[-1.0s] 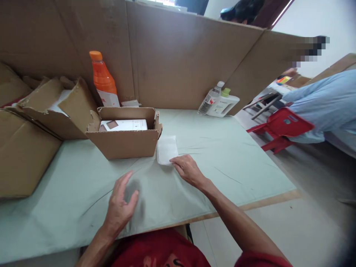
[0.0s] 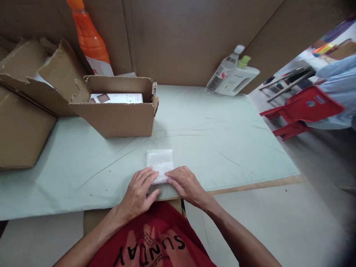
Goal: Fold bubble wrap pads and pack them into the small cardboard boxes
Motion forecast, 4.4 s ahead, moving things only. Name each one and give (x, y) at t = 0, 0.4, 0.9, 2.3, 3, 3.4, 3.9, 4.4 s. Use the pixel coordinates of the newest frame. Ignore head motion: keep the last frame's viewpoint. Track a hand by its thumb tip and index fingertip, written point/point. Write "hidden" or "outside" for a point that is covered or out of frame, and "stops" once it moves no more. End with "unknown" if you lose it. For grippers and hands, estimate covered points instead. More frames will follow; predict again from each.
open cardboard box with white carton: (118, 108) (118, 108) (118, 108) (117, 104) (133, 113) (91, 137) (39, 127) (37, 125)
bubble wrap sheet: (160, 166) (157, 174) (155, 177) (150, 99) (155, 102) (112, 112) (39, 94) (33, 95)
left hand: (155, 187)/(159, 174) (148, 178)/(148, 166) (149, 180)/(144, 157) (100, 112)/(97, 93) (112, 128)/(107, 118) (83, 173)/(67, 163) (60, 159)/(25, 154) (79, 169)/(59, 160)
right hand: (169, 179)/(163, 176) (164, 174)/(162, 167) (160, 180)/(159, 172) (148, 100)/(146, 101) (157, 124)/(157, 121) (122, 128)/(120, 123) (85, 139)/(80, 123) (81, 157)/(79, 143)

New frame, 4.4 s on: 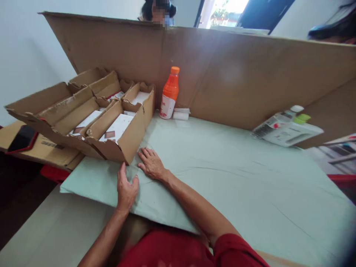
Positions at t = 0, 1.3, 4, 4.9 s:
bubble wrap sheet: (129, 113) hidden hidden (185, 119)
left hand: (136, 175)/(124, 162) (183, 185)/(182, 171) (153, 182)/(160, 174) (144, 96)/(143, 97)
right hand: (137, 165)/(138, 153) outside unknown

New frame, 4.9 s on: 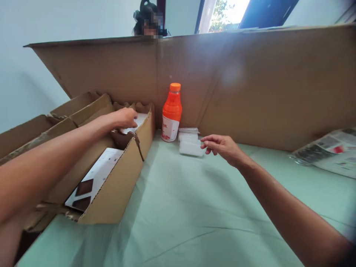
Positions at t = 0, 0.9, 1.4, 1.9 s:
bubble wrap sheet: (135, 122) (191, 141) (192, 152) (192, 152)
bubble wrap sheet: hidden (108, 120) (111, 116) (114, 112)
left hand: (134, 122)/(134, 122) (114, 113)/(118, 114) unknown
right hand: (204, 142)/(202, 142) (196, 116)/(199, 115) (212, 139)/(211, 136) (216, 149)/(213, 148)

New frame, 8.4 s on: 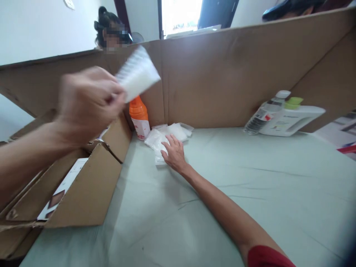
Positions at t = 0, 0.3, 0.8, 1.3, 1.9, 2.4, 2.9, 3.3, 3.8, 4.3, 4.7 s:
open cardboard box with white carton: (72, 185) (72, 185) (72, 185) (72, 185) (72, 185) (78, 183) (162, 218) (162, 212) (176, 185) (172, 184) (169, 183)
bubble wrap sheet: (137, 74) (164, 151) (166, 149) (169, 149) (167, 148) (167, 148) (167, 148) (167, 148) (167, 148) (216, 132) (236, 188)
left hand: (136, 101)/(135, 104) (161, 147)/(162, 148) (163, 165)/(166, 162) (168, 165)/(170, 152) (168, 176)/(168, 159) (82, 200)/(92, 179) (102, 258)/(75, 223) (143, 233)/(136, 215) (152, 207)/(141, 191) unknown
right hand: (163, 150)/(161, 143) (178, 168)/(175, 161) (175, 170)/(174, 166) (179, 166)/(174, 157) (183, 161)/(182, 153) (186, 165)/(183, 161) (205, 241)/(197, 217) (208, 233)/(199, 208) (204, 163)/(197, 157) (212, 143)/(208, 146) (261, 198)/(256, 193)

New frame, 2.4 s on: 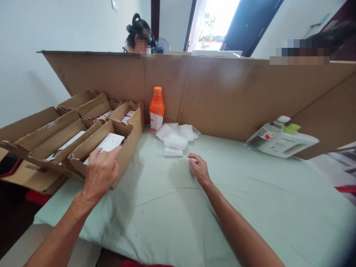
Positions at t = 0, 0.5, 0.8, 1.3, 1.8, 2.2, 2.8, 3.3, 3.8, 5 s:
open cardboard box with white carton: (105, 151) (163, 194) (163, 190) (177, 175) (175, 172) (173, 170) (178, 152) (180, 150) stops
bubble wrap sheet: (175, 144) (175, 144) (175, 144) (175, 144) (221, 136) (228, 171) (228, 171) (228, 171) (205, 197) (174, 227)
left hand: (113, 159)/(121, 147) (122, 200)/(108, 172) (148, 197)/(142, 187) (156, 184)/(148, 172) unknown
right hand: (190, 159)/(187, 157) (195, 212)/(192, 197) (199, 207)/(195, 191) (206, 161)/(200, 155) (215, 147)/(211, 149) (246, 194)/(243, 192) (195, 171)/(198, 168) (203, 169)/(203, 162) (189, 228)/(187, 220) (179, 212)/(175, 201)

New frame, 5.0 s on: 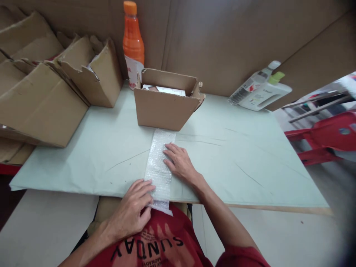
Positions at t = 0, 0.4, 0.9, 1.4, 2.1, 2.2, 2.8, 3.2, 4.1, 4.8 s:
bubble wrap sheet: (160, 169) (159, 172) (164, 160) (156, 158) (153, 161) (153, 160) (153, 164) (152, 161) (211, 67) (194, 80)
left hand: (144, 205)/(153, 206) (149, 195)/(153, 198) (154, 165)/(159, 158) (147, 183)/(154, 174) (145, 177)/(149, 168) (145, 171)/(149, 163) (147, 166)/(149, 157) (148, 173)/(148, 161) (145, 112)/(149, 90) (148, 99)/(155, 92)
right hand: (166, 160)/(162, 152) (165, 159)/(162, 151) (169, 186)/(165, 178) (165, 180)/(159, 176) (164, 178)/(159, 171) (164, 178)/(161, 170) (160, 177)/(159, 167) (160, 167)/(159, 162) (217, 89)/(219, 83) (201, 85)/(202, 87)

